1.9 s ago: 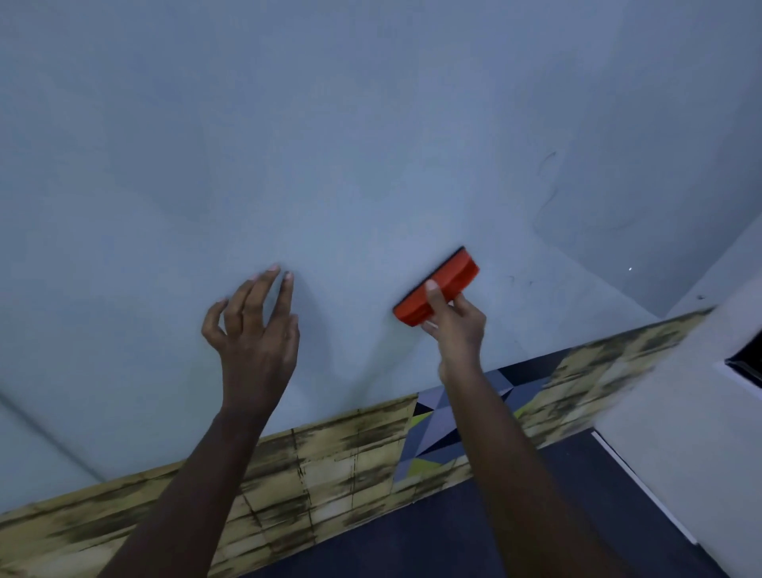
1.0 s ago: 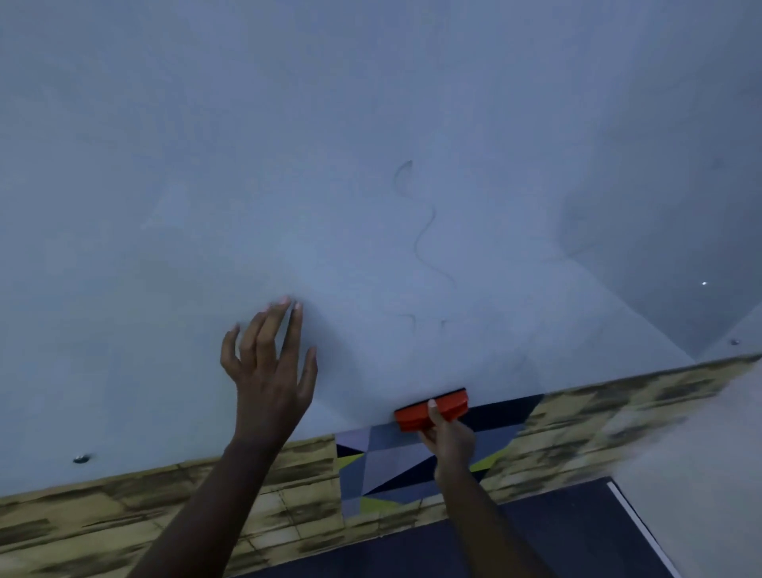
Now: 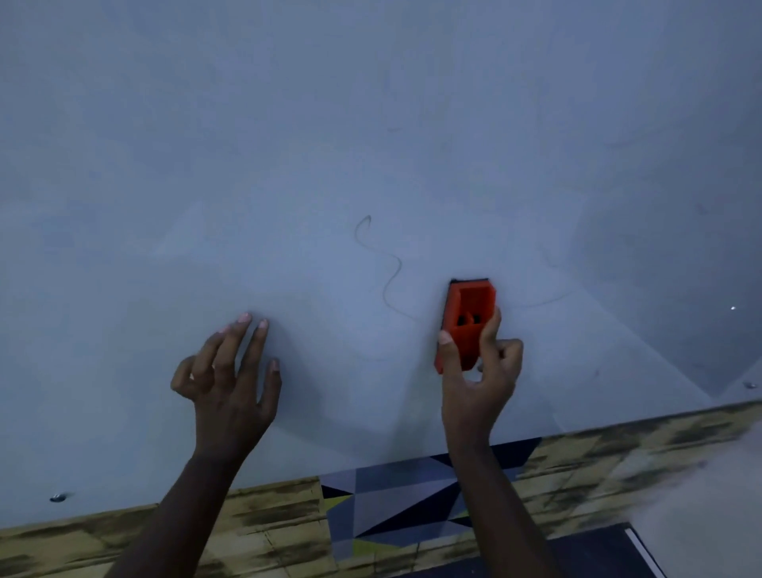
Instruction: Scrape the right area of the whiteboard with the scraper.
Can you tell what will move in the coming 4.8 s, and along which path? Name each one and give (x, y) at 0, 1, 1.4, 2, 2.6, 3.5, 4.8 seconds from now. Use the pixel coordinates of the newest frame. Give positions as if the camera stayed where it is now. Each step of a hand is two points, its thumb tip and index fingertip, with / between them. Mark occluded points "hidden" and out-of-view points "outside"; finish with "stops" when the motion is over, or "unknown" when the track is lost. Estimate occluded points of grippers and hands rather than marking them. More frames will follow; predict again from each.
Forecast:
red whiteboard eraser: (467, 324) (349, 337) (388, 278) (311, 302) (484, 83) outside outside
left hand: (263, 352)/(247, 318) (260, 331)/(237, 293) (261, 328)/(237, 290) (156, 137)/(72, 41) (164, 141)/(84, 47) outside outside
right hand: (438, 338)/(484, 310) (335, 359)/(366, 314) (380, 292)/(419, 239) (298, 328)/(318, 266) (436, 97)/(512, 38) outside outside

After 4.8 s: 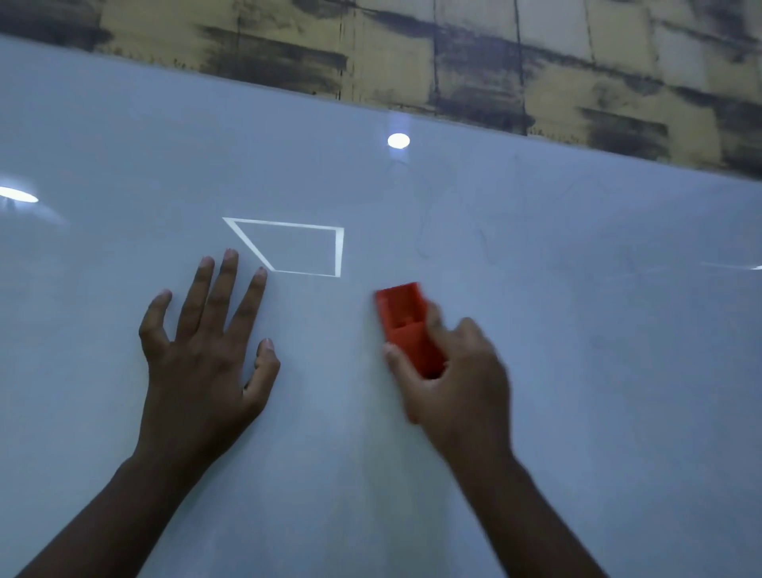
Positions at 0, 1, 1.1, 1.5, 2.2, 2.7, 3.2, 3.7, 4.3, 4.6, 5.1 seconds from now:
red whiteboard eraser: (410, 341) (426, 257) (346, 260) (450, 203) (305, 165) (553, 179) (461, 233) (590, 208) (488, 282) (615, 281) (523, 411)
left hand: (257, 340)/(247, 270) (265, 265)/(264, 206) (267, 266)/(261, 205) (264, 219)/(247, 158) (269, 218)/(247, 160) (318, 231)/(301, 174) (414, 252)/(395, 199) (414, 268)/(399, 219) (413, 286)/(403, 232) (419, 307)/(405, 252) (441, 342)/(415, 286)
right hand: (380, 358)/(414, 311) (399, 255)/(438, 222) (329, 270)/(366, 219) (439, 190)/(480, 155) (291, 172)/(334, 120) (545, 165)/(589, 147) (456, 245)/(487, 195) (584, 200)/(629, 170) (484, 296)/(506, 243) (603, 273)/(634, 248) (518, 436)/(527, 375)

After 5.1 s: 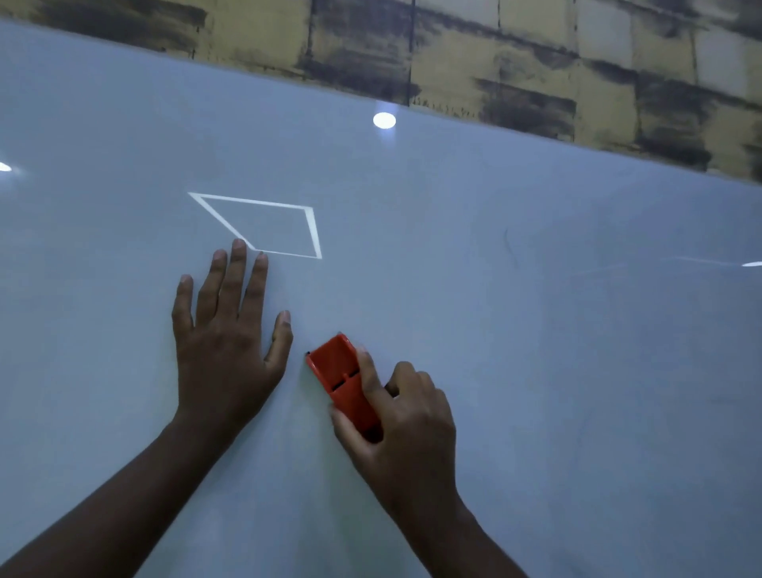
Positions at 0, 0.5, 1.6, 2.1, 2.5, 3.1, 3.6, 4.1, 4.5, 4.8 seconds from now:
red whiteboard eraser: (348, 386) (492, 378) (458, 533) outside outside outside outside outside outside outside
left hand: (276, 314)/(249, 255) (268, 388)/(248, 329) (271, 492)/(245, 436) (268, 547)/(246, 489) (264, 574)/(244, 518) outside/(240, 566) outside outside outside outside
right hand: (336, 410)/(360, 351) (476, 375)/(519, 338) (440, 549)/(482, 500) outside/(455, 567) (480, 575)/(525, 552) outside outside outside outside outside

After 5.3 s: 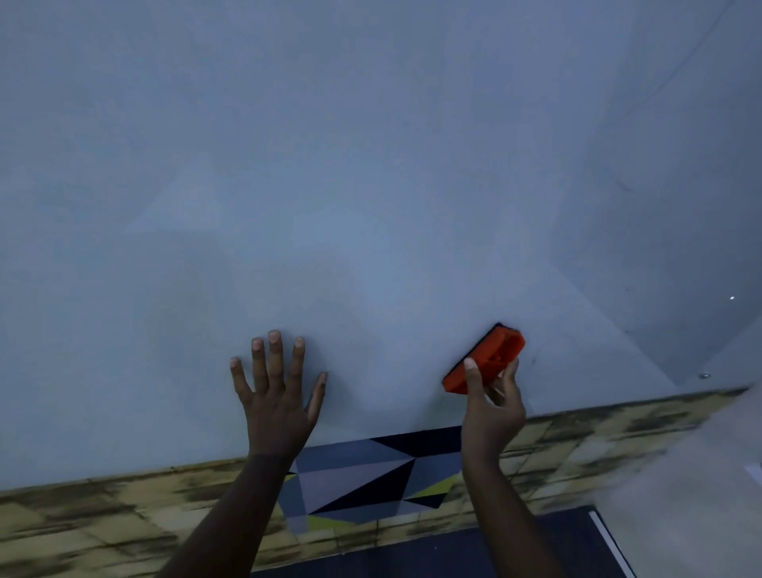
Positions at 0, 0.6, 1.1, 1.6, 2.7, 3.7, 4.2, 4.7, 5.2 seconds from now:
red whiteboard eraser: (485, 359) (426, 388) (442, 408) (447, 362) (544, 372) (620, 308) (560, 267) (623, 205) (662, 127)
left hand: (318, 377)/(290, 340) (270, 438)/(269, 398) (280, 432)/(277, 393) (379, 357)/(372, 314) (452, 320)/(451, 278) (477, 218)/(478, 167) (477, 222)/(480, 167) (479, 221)/(486, 166) (453, 105)/(447, 23)
right hand: (471, 369)/(506, 365) (411, 389)/(416, 391) (445, 399)/(440, 409) (435, 368)/(480, 343) (552, 364)/(548, 369) (629, 305)/(618, 308) (555, 282)/(589, 234) (606, 227)/(641, 184) (665, 142)/(719, 81)

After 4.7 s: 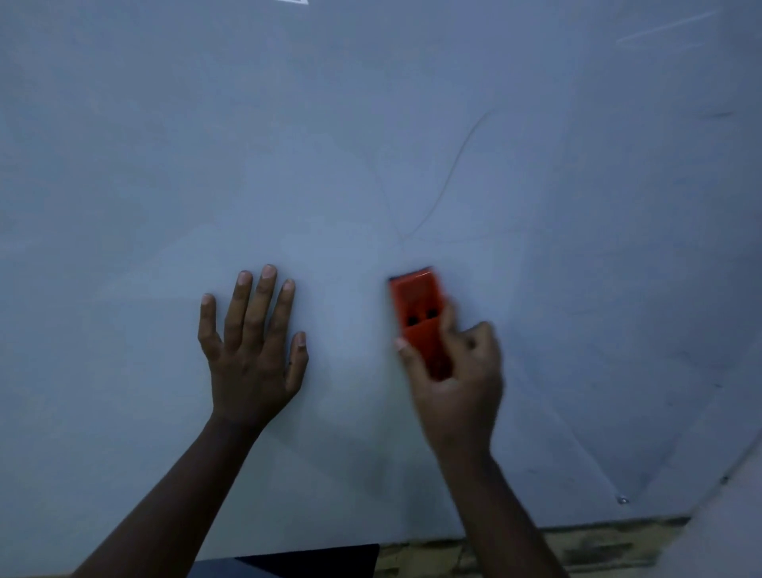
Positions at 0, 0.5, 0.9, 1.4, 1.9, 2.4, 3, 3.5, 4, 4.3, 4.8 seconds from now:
red whiteboard eraser: (423, 322) (430, 256) (427, 227) (404, 165) (382, 179) (465, 12) (301, 142) outside outside outside outside
left hand: (292, 328)/(276, 280) (226, 230)/(197, 170) (228, 228)/(195, 167) (227, 222)/(190, 154) (195, 89)/outside (193, 87)/outside (157, 59)/outside outside outside outside outside
right hand: (402, 343)/(443, 302) (430, 270)/(474, 222) (404, 267)/(435, 205) (390, 202)/(420, 123) (373, 222)/(394, 147) (463, 39)/outside (308, 162)/(293, 76) outside outside outside outside

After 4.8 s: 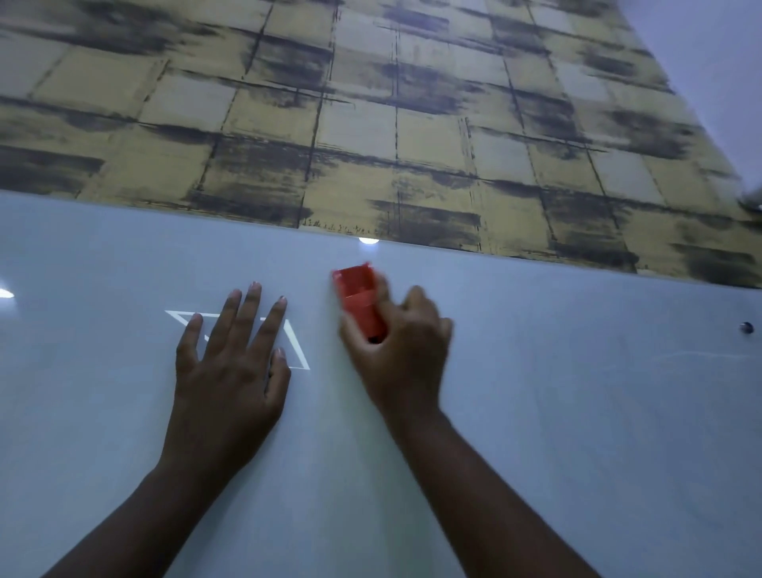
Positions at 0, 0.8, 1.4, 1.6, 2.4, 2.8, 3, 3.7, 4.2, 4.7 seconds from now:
red whiteboard eraser: (362, 304) (533, 286) (480, 297) (581, 289) (593, 327) (592, 354) (523, 420) (664, 402) outside (723, 479)
left hand: (271, 355)/(270, 300) (265, 363)/(267, 304) (395, 349)/(379, 298) (422, 348)/(403, 300) (441, 402)/(429, 344) (436, 407)/(423, 353) (440, 421)/(425, 365) (467, 468)/(457, 412) (495, 523)/(479, 460) (510, 577)/(496, 511)
right hand: (352, 312)/(387, 276) (526, 275)/(558, 272) (476, 306)/(496, 263) (577, 288)/(608, 269) (589, 334)/(611, 303) (581, 362)/(614, 335) (517, 438)/(541, 385) (649, 409)/(676, 374) outside/(604, 531) (705, 487)/(736, 452)

